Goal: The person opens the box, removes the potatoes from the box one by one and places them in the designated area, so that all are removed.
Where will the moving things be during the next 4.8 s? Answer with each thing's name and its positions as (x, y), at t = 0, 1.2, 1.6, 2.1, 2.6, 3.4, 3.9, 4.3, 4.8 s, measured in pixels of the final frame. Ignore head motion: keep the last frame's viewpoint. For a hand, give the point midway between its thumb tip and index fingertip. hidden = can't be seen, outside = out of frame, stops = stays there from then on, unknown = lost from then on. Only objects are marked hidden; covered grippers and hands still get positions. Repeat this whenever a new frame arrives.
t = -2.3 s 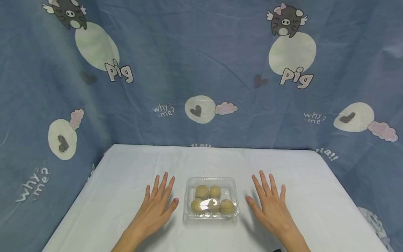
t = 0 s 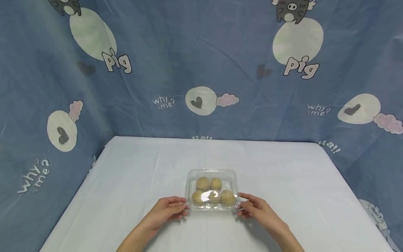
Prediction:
right hand: (234, 197) (234, 199) (234, 198) (233, 198) (232, 201) (231, 204) stops

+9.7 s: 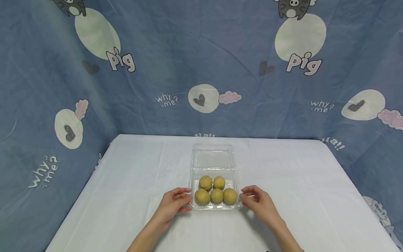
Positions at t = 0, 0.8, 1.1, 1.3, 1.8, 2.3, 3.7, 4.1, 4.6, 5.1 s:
right hand: (234, 193) (232, 191) (231, 191) (228, 192) (223, 190) (220, 192) (218, 195) (217, 196) (216, 195) (218, 191)

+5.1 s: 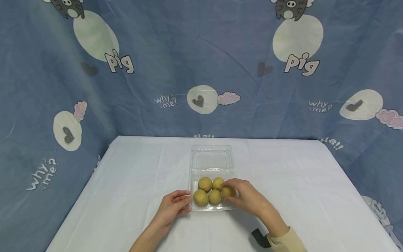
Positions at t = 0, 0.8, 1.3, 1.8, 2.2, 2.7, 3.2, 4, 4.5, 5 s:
small round yellow potato: (229, 193) (229, 192) (230, 192) (236, 189) (240, 188) (247, 188) (253, 190) (260, 192) (265, 194) (271, 197)
right hand: (217, 192) (218, 189) (220, 188) (227, 185) (232, 183) (239, 183) (245, 184) (251, 187) (255, 188) (260, 192)

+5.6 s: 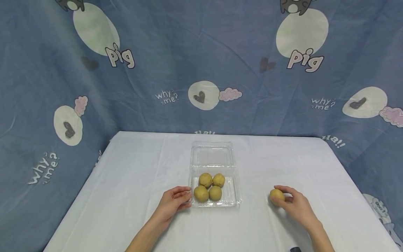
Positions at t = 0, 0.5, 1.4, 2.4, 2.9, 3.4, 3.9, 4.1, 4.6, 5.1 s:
right hand: (266, 192) (267, 193) (272, 192) (283, 196) (277, 206) (267, 207) (260, 204) (258, 204) (252, 201) (248, 199)

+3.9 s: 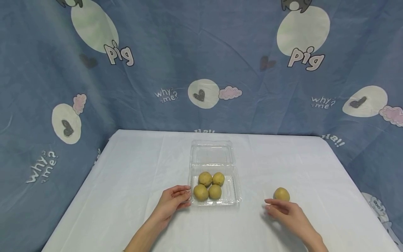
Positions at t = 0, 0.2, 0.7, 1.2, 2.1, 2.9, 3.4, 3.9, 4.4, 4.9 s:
right hand: (260, 203) (258, 203) (252, 200) (248, 197) (240, 190) (229, 187) (220, 187) (216, 188) stops

